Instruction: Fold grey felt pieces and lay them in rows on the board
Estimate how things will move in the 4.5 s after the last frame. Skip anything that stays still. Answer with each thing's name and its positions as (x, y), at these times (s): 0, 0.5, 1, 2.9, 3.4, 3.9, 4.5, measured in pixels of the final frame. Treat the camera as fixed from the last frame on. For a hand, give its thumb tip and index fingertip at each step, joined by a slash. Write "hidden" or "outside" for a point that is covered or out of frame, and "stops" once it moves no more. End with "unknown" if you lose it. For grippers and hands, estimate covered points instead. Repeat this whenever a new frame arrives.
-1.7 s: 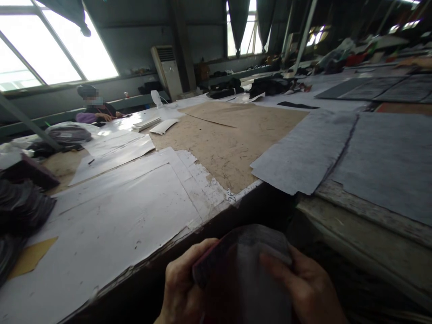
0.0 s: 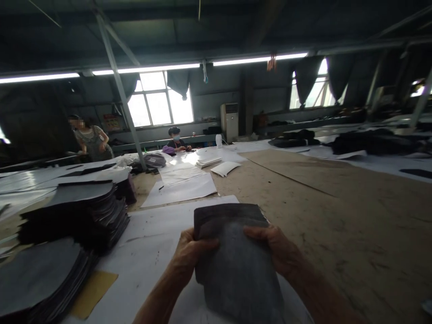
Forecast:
stack of grey felt pieces: (235, 257) (231, 261) (231, 270) hidden hidden (204, 195) (208, 197)
left hand: (217, 242)/(218, 236) (216, 228)/(221, 229) (214, 234)/(216, 230) unknown
right hand: (242, 228)/(237, 227) (243, 243)/(242, 229) (244, 240)/(243, 231) unknown

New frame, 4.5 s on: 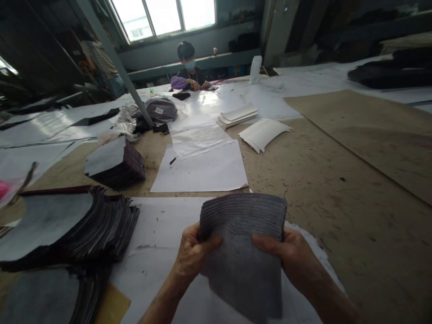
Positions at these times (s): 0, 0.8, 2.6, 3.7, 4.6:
stack of grey felt pieces: (243, 252) (236, 241) (228, 258) (238, 239) (238, 255)
left hand: (222, 239)/(221, 230) (221, 233)/(222, 219) (209, 237)/(211, 241) (213, 247)/(211, 238) (217, 265)/(202, 236)
right hand: (252, 235)/(248, 230) (249, 227)/(251, 219) (254, 248)/(242, 232) (247, 249)/(246, 248) (253, 272)/(270, 245)

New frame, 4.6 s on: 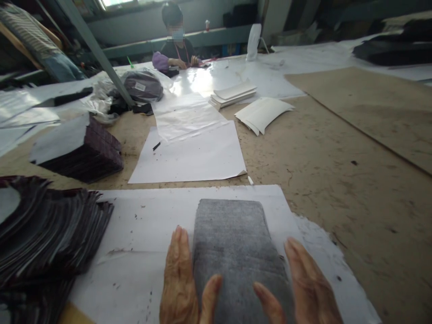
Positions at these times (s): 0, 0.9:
stack of grey felt pieces: (236, 261) (232, 272)
left hand: (209, 272)/(189, 238) (205, 270)/(197, 233)
right hand: (255, 282)/(278, 248) (253, 262)/(244, 227)

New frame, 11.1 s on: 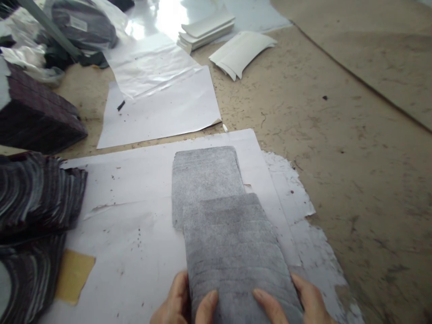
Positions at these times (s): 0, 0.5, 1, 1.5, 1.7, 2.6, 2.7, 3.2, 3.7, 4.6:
stack of grey felt pieces: hidden (231, 260) (220, 237) (221, 229) (220, 230) (220, 231) (221, 232) (225, 241) (226, 240) (221, 235)

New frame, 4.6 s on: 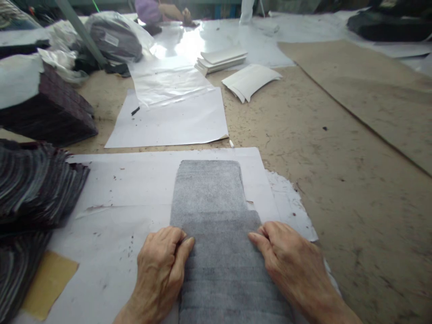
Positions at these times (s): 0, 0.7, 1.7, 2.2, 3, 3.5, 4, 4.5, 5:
stack of grey felt pieces: (219, 252) (225, 277) (228, 294) (227, 291) (226, 304) (228, 301) (227, 303) (227, 299) (228, 299)
left hand: (189, 237)/(183, 251) (179, 280)/(184, 256) (186, 288)/(183, 285) (185, 279)/(184, 292) (184, 315)/(189, 297) (183, 306)/(180, 322) (183, 305)/(181, 321) (181, 305)/(181, 303) (183, 301)/(178, 321)
right hand: (255, 228)/(264, 243) (275, 268)/(270, 252) (269, 289)/(272, 286) (268, 276)/(276, 294) (266, 319)/(262, 294) (270, 308)/(276, 312) (269, 302)/(277, 306) (268, 298)/(272, 287) (269, 288)/(281, 312)

